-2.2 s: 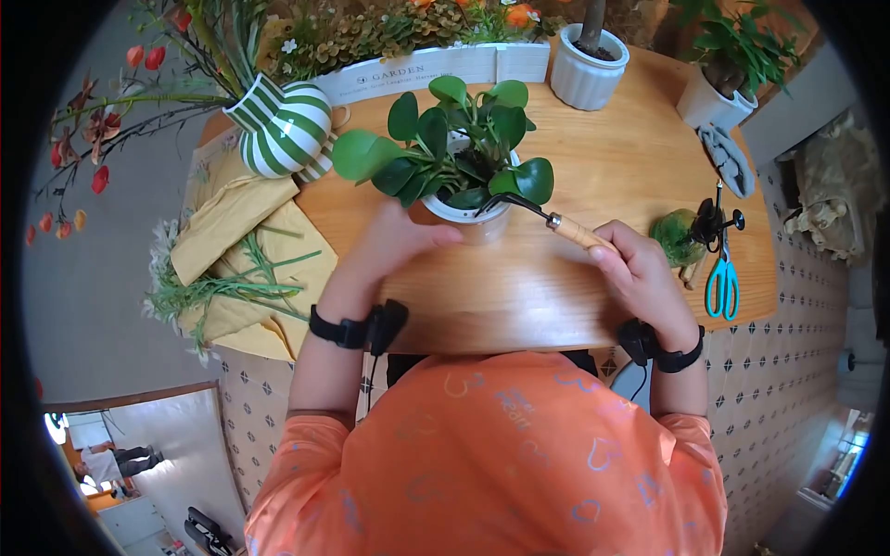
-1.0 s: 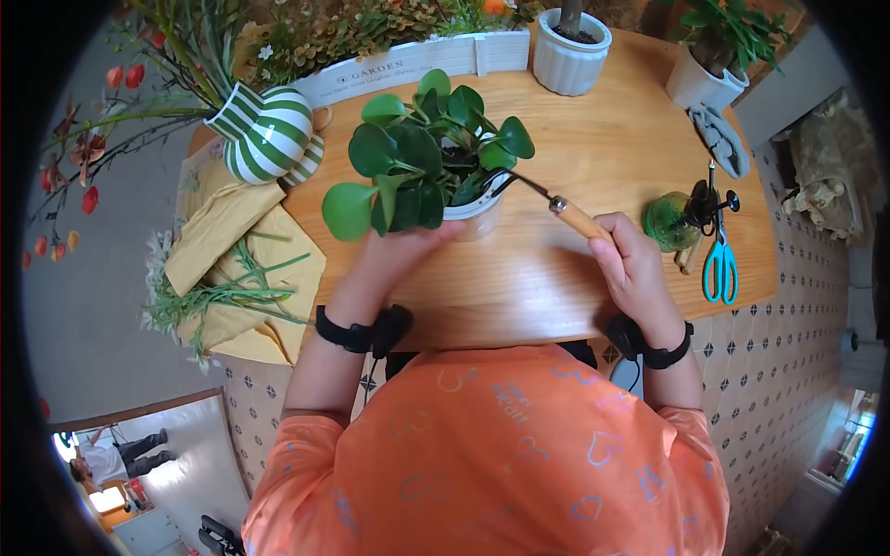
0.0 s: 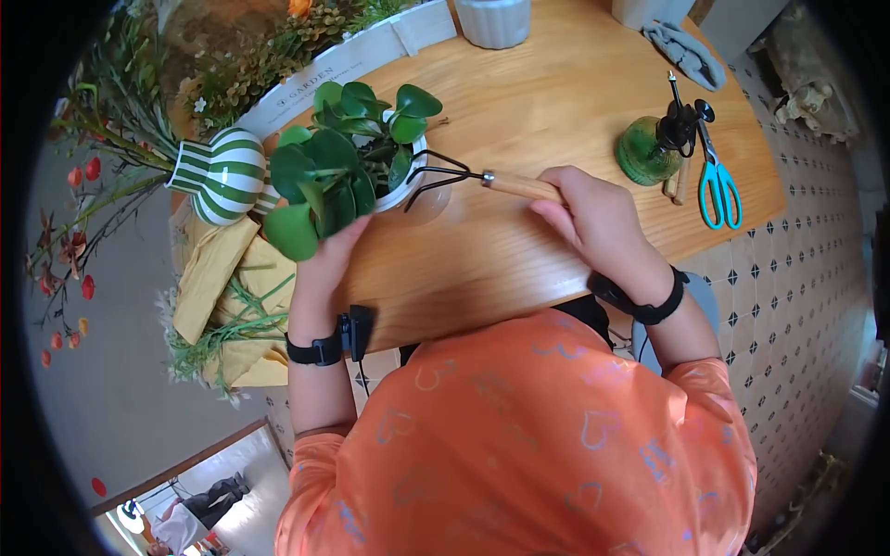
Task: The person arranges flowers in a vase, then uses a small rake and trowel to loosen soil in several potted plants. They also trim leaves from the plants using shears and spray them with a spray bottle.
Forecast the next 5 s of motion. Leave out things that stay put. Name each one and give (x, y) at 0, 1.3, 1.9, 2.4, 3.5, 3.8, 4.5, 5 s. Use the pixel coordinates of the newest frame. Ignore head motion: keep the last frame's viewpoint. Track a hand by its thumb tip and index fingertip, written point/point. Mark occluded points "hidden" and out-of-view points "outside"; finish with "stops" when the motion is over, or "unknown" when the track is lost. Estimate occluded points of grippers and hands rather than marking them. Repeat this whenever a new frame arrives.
round-leaved plant in clear pot with white rim: (373, 164) (382, 150) (380, 151) (379, 144) (378, 132) stops
small wooden-handled rake: (501, 182) (724, 151) stops
green glass spray bottle: (652, 149) (652, 149) (652, 149) (654, 146) (417, 233) (425, 241) (419, 239) (460, 242)
left hand: (363, 213)/(346, 187) (364, 193)/(356, 161) (360, 191)/(350, 157) (356, 185)/(347, 156) (396, 229)/(423, 155) (383, 233)/(425, 158) (386, 232)/(416, 175) (453, 267)/(466, 198)
right hand: (532, 211)/(544, 186) (733, 179)/(739, 179) (685, 177)/(686, 158) (665, 139)/(683, 107) (375, 92)/(363, 67) (385, 90)/(386, 78) (381, 81)/(392, 70) (436, 166)/(451, 93)

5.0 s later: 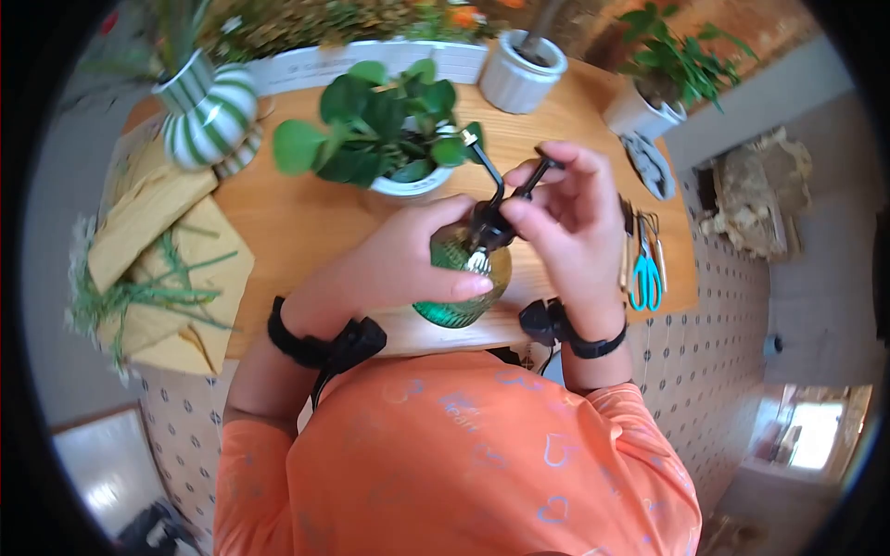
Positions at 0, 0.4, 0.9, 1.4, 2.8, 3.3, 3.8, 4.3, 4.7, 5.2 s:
round-leaved plant in clear pot with white rim: (392, 143) (392, 143) (392, 143) (398, 150) (610, 102) (597, 69) (601, 83) stops
green glass spray bottle: (466, 270) (616, 254) (611, 238) stops
leafy money tree in white angular pot: (651, 97) (651, 97) (651, 97) (651, 97) (651, 97) (651, 97) (643, 97) (682, 107) (747, 126) (511, 165)
left hand: (485, 288)/(493, 234) (507, 298)/(525, 233) (424, 265)/(438, 226) (384, 205)/(369, 166) (605, 139)/(603, 106) (600, 139)/(590, 85) (601, 158)/(590, 109) (613, 188)/(607, 131) (690, 218)/(693, 121) (518, 213)/(520, 153)
right hand: (508, 201)/(540, 151) (653, 239)/(676, 229) (644, 223)/(662, 213) (506, 225)/(505, 212) (643, 112)/(639, 123) (623, 91)/(617, 98) (656, 108)/(647, 114) (699, 120)/(692, 124) (767, 155)/(761, 158) (540, 167)/(524, 184)

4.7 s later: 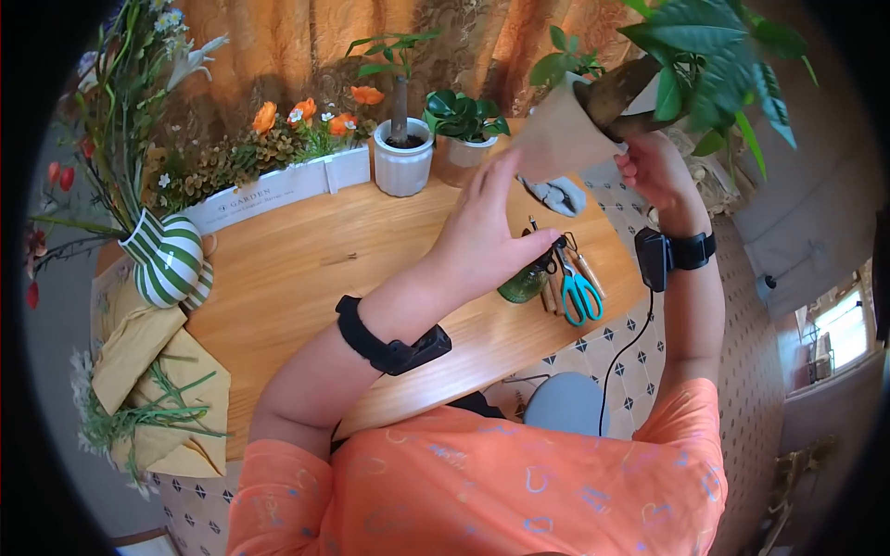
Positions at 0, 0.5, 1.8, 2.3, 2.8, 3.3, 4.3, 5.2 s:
small wooden-handled rake: (580, 260) (580, 260) (582, 261) (598, 259) (432, 269) (415, 257) (406, 290) (402, 299)
leafy money tree in white angular pot: (591, 114) (375, 256) (363, 240) (362, 241) (361, 235) (356, 241) (374, 245) (357, 245)
left hand: (545, 231)/(515, 146) (395, 289)/(386, 240) (350, 266)/(333, 240) (361, 262)/(329, 225) (359, 278)/(330, 223) (362, 284)/(328, 234) (372, 279)/(348, 237) (343, 282)/(332, 248)
right hand: (624, 128)/(620, 134) (409, 244)/(405, 261) (599, 283)/(605, 276) (607, 279)/(611, 269) (472, 293)/(466, 266) (456, 276)/(449, 251) (447, 320)/(443, 292) (415, 321)/(414, 297)

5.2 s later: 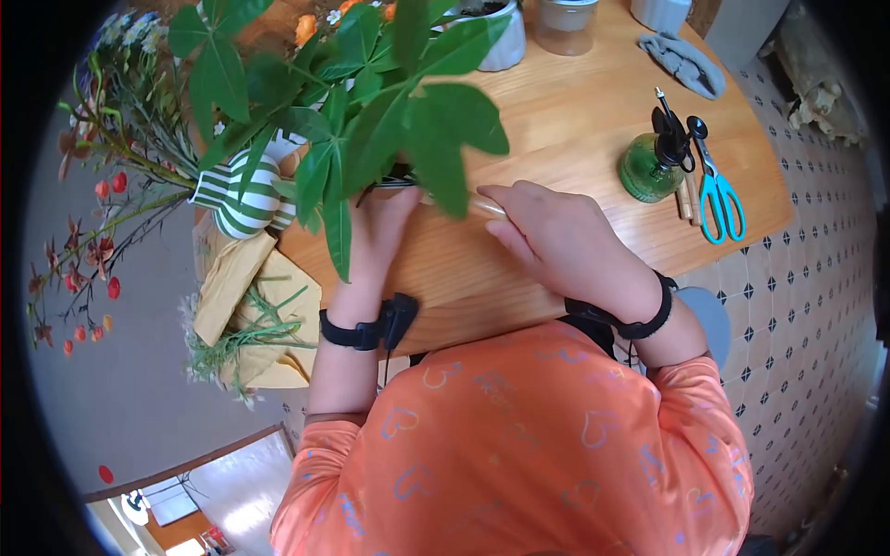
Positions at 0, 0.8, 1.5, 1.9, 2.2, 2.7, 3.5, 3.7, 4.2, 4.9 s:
small wooden-handled rake: (476, 203) (536, 206) (731, 163) stops
green glass spray bottle: (654, 165) (654, 165) (654, 165) (654, 165) (645, 164) (483, 238) (404, 216) (409, 222) (413, 238) (543, 233)
leafy money tree in white angular pot: (389, 146) (379, 150) (431, 141) (420, 147) (369, 151) (248, 154) stops
left hand: (417, 182)/(395, 145) (422, 185)/(380, 151) (412, 165)/(398, 145) (407, 174)/(387, 139) (354, 189)/(338, 165) (497, 293)/(466, 187) (375, 256)/(370, 125) (376, 251)/(371, 130) (377, 277)/(372, 151) (561, 286)/(559, 175)
right hand: (495, 230)/(495, 199) (589, 244)/(573, 205) (736, 193)/(744, 185) (724, 172)/(740, 143) (672, 139)/(674, 107) (457, 210)/(416, 178) (254, 28)/(241, 12) (256, 15)/(255, 1) (253, 45)/(242, 34) (561, 202)/(568, 169)

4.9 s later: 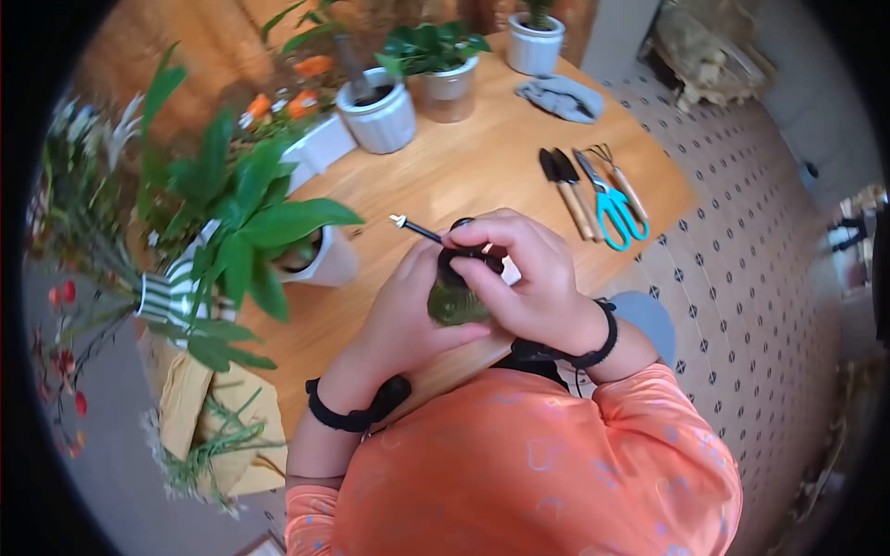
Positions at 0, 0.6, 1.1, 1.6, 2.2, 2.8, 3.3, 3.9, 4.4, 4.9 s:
green glass spray bottle: (460, 292) (547, 209) stops
leafy money tree in white angular pot: (295, 250) (295, 250) (295, 250) (298, 256) outside (488, 36) (478, 38) stops
lucky bamboo in white ribbed pot: (535, 36) (535, 36) (535, 36) (535, 36) (535, 36) (535, 36) (529, 31) (568, 16) (480, 60) (271, 319)
left hand: (486, 332)/(460, 240) (403, 323)/(389, 271) (292, 304)/(279, 278) (308, 335)/(287, 293) (505, 255)/(493, 186) (517, 233)/(505, 187) (495, 222)/(477, 186) (484, 243)/(478, 218) (484, 244)/(374, 128) (330, 325)/(282, 270)
right hand: (464, 264)/(462, 237) (558, 180)/(565, 164) (407, 240)/(395, 229) (311, 234)/(321, 239) outside (506, 31)/(501, 37) (553, 28)/(546, 40) (598, 19)/(594, 27) (593, 35)/(572, 37) (326, 266)/(313, 259)

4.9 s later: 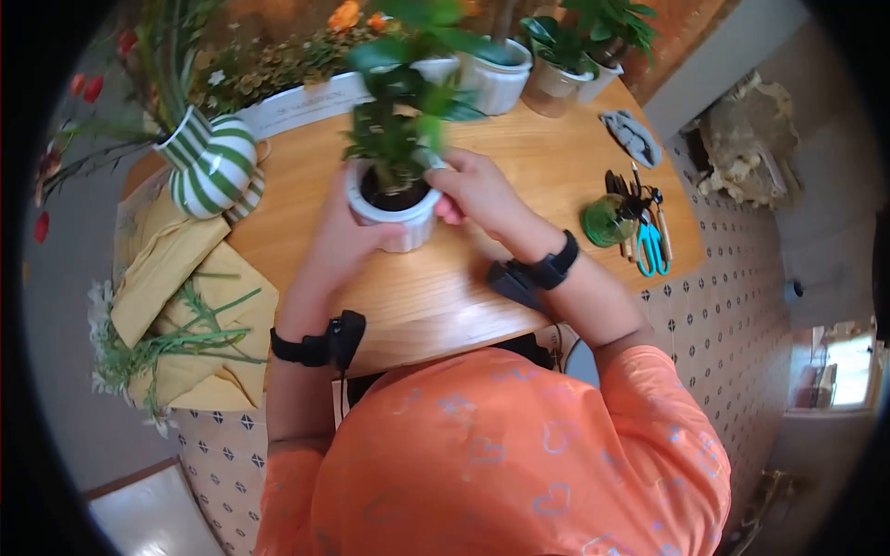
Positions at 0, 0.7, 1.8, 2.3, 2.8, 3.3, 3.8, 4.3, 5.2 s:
small wooden-handled rake: (661, 221) (661, 221) (455, 196) (476, 202) (490, 184) (474, 191) (475, 207) (489, 191) (661, 213)
lucky bamboo in white ribbed pot: (395, 192) (436, 165) (401, 163) (396, 164) (396, 178) (372, 189) (375, 189) (377, 185) (411, 166)
left hand: (408, 237)/(374, 163) (419, 195)/(376, 156) (416, 217)/(347, 151) (424, 212)/(355, 142) (421, 214)/(372, 133) (394, 229)/(363, 145) (394, 230)/(350, 149) (393, 228)/(374, 147) (402, 218)/(359, 158)
right hand: (432, 178)/(412, 167) (685, 240)/(686, 241) (497, 224)/(481, 190) (512, 227)/(497, 200) (528, 216)/(515, 185) (513, 223)/(498, 190) (516, 234)/(498, 202) (525, 227)/(507, 195) (668, 235)/(672, 222)

